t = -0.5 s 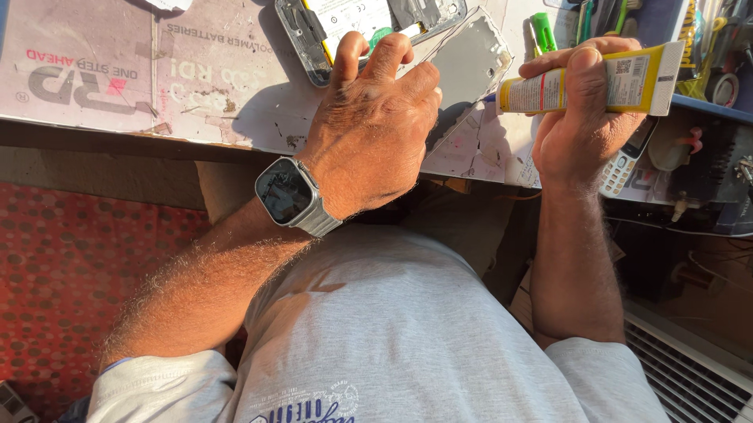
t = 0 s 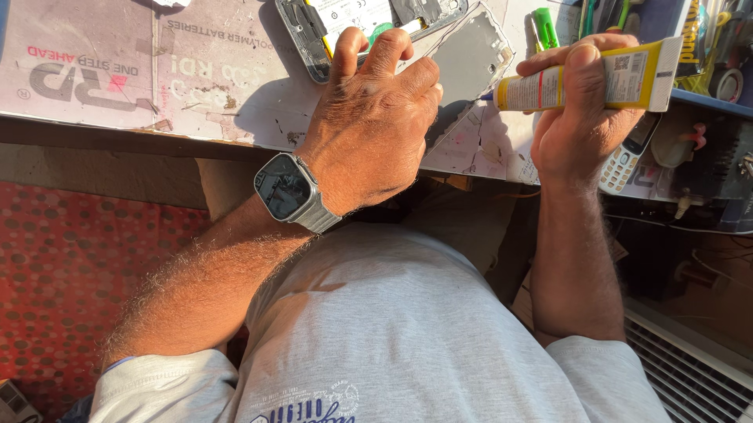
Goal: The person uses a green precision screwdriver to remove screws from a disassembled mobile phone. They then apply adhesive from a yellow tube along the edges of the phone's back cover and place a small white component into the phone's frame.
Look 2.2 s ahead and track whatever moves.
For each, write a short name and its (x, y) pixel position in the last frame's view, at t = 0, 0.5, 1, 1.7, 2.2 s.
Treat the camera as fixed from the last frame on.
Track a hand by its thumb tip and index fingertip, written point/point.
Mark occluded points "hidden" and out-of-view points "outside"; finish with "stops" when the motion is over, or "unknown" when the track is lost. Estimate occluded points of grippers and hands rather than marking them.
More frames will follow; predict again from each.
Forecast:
yellow adhesive tube: (587, 83) (578, 95) (579, 93) (551, 123) (553, 119)
right hand: (584, 57)/(582, 55) (578, 72)/(574, 69) (577, 70)/(573, 69) (543, 97)/(541, 93) (544, 94)/(542, 90)

